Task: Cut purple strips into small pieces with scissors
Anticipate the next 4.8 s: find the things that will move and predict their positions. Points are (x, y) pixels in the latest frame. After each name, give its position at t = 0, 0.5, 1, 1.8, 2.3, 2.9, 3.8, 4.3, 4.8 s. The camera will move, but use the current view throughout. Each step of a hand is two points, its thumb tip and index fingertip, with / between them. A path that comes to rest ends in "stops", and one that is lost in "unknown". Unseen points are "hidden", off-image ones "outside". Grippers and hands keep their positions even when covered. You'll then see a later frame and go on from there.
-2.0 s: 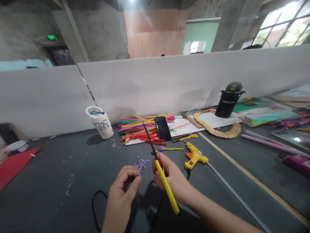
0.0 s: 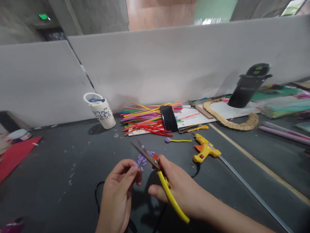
scissors with red and yellow handles: (159, 171) (152, 177) (151, 177) (151, 176) (151, 177) (151, 175) (151, 175) (161, 163) (169, 160)
small purple strip: (136, 164) (132, 167) (131, 166) (131, 165) (131, 165) (131, 165) (132, 169) (142, 168) (150, 172)
left hand: (138, 167)/(136, 168) (135, 173)/(131, 171) (134, 170)/(131, 171) (131, 168)/(132, 170) (132, 167)/(132, 169) (132, 168)/(130, 168) (133, 169)/(131, 169) (142, 170)/(142, 174) (149, 173)/(149, 179)
right hand: (149, 188)/(156, 172) (142, 199)/(156, 180) (142, 197)/(156, 180) (142, 195)/(156, 180) (143, 196)/(157, 182) (143, 194)/(156, 177) (144, 191)/(158, 180) (155, 173)/(159, 176) (158, 169)/(163, 174)

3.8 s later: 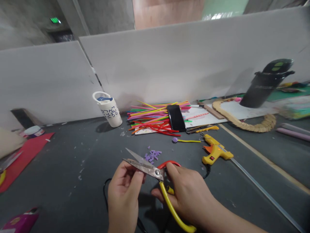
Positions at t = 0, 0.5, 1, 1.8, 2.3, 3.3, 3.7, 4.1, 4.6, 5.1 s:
scissors with red and yellow handles: (159, 175) (171, 163) (179, 160) (167, 168) (169, 166) (160, 175) stops
small purple strip: (141, 168) (151, 167) (159, 172) (162, 179) (164, 181) (139, 169) (139, 167) stops
left hand: (142, 168)/(140, 168) (151, 169)/(151, 174) (158, 173)/(158, 179) (162, 180)/(165, 181) (166, 182)/(165, 180) (144, 169)/(138, 164) (144, 172)/(138, 168) (143, 170)/(138, 167) (142, 168)/(139, 165) (141, 168)/(140, 166)
right hand: (153, 191)/(167, 180) (164, 173)/(169, 176) (167, 169)/(173, 175) (164, 182)/(165, 181) (165, 180)/(170, 180) (151, 207)/(163, 178) (150, 206)/(163, 177) (150, 203)/(164, 179) (150, 202)/(166, 181) (151, 200)/(167, 183)

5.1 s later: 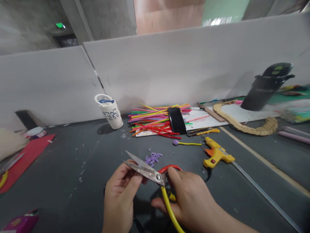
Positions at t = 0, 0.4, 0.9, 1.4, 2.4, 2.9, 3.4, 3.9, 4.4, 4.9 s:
scissors with red and yellow handles: (160, 179) (163, 176) (162, 179) (162, 178) (172, 170) (173, 171) (174, 170) (165, 175) stops
small purple strip: (140, 168) (140, 167) (143, 171) (143, 171) (163, 183) (165, 184) (166, 184) (139, 163) (141, 166) (141, 167)
left hand: (142, 170)/(141, 168) (141, 169)/(141, 168) (145, 175)/(143, 175) (145, 174)/(145, 174) (158, 183)/(162, 184) (165, 183)/(166, 182) (165, 186)/(165, 184) (143, 167)/(138, 165) (144, 171)/(139, 169) (143, 173)/(139, 170)
right hand: (151, 203)/(168, 186) (155, 189)/(171, 187) (152, 203)/(168, 184) (153, 200)/(168, 185) (164, 181)/(168, 180) (166, 181)/(170, 182) (168, 179)/(172, 180) (157, 195)/(166, 178) (155, 193)/(168, 181) (155, 195)/(168, 178)

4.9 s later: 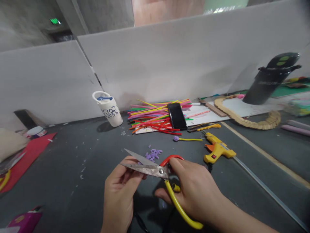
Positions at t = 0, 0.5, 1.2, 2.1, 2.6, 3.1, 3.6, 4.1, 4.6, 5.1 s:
scissors with red and yellow handles: (163, 173) (163, 173) (163, 174) (162, 175) (166, 171) (163, 173) (175, 161) (174, 165) (175, 165) (167, 170)
small purple strip: (140, 164) (140, 165) (142, 167) (142, 167) (143, 166) (144, 168) (162, 177) (165, 177) (165, 183) (145, 162)
left hand: (142, 170)/(138, 167) (141, 169)/(140, 169) (141, 170)/(141, 171) (142, 168)/(142, 168) (142, 168)/(142, 167) (145, 171)/(146, 170) (158, 178)/(162, 186) (164, 178)/(167, 182) (167, 184)/(166, 184) (146, 165)/(144, 164)
right hand: (155, 191)/(168, 174) (155, 194)/(169, 176) (154, 194)/(169, 178) (154, 190)/(169, 181) (156, 192)/(171, 178) (156, 189)/(171, 178) (167, 175)/(169, 179) (168, 177)/(168, 179) (167, 179)/(167, 180) (156, 190)/(164, 175)

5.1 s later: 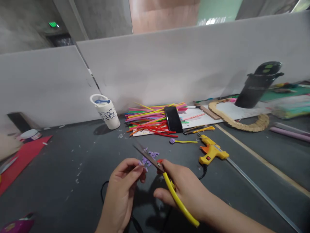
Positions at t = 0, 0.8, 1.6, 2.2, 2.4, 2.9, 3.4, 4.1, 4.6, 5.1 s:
scissors with red and yellow handles: (163, 172) (179, 157) (175, 161) (180, 151) (180, 146) (176, 150) (174, 151) (167, 163) (169, 162) (157, 177)
small purple strip: (141, 164) (157, 175) (159, 179) (144, 164) (143, 158) (143, 146) (143, 146) hidden hidden hidden
small purple strip: hidden hidden hidden hidden hidden hidden (144, 158) (158, 178) (156, 174) (138, 168)
left hand: (142, 167)/(141, 166) (155, 179)/(156, 184) (159, 181)/(158, 186) (142, 166)/(144, 172) (140, 155)/(141, 160) (141, 149)/(139, 152) (143, 157)/(146, 158) (159, 177)/(157, 182) (155, 174)/(155, 177) (136, 174)/(136, 172)
right hand: (152, 192)/(160, 177) (163, 162)/(167, 169) (161, 173)/(163, 177) (167, 161)/(169, 163) (169, 156)/(172, 160) (166, 159)/(170, 162) (165, 161)/(169, 164) (160, 175)/(161, 177) (159, 171)/(162, 175) (148, 203)/(159, 183)

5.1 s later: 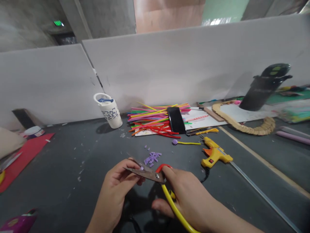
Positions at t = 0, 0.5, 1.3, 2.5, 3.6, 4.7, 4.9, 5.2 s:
scissors with red and yellow handles: (160, 178) (169, 176) (174, 172) (161, 178) (159, 177) (158, 178) (162, 175) (160, 176)
small purple strip: (142, 169) (145, 172) (163, 180) (140, 169) (139, 167) stops
left hand: (140, 174)/(139, 173) (145, 172)/(145, 176) (162, 182)/(163, 183) (142, 175)/(138, 171) (142, 171)/(140, 170) (139, 169)/(140, 168) stops
right hand: (151, 205)/(162, 184) (159, 190)/(164, 186) (166, 177)/(166, 181) (153, 197)/(164, 181) (152, 194)/(164, 181) (154, 188)/(168, 185) (155, 184)/(169, 183) (152, 194)/(164, 179)

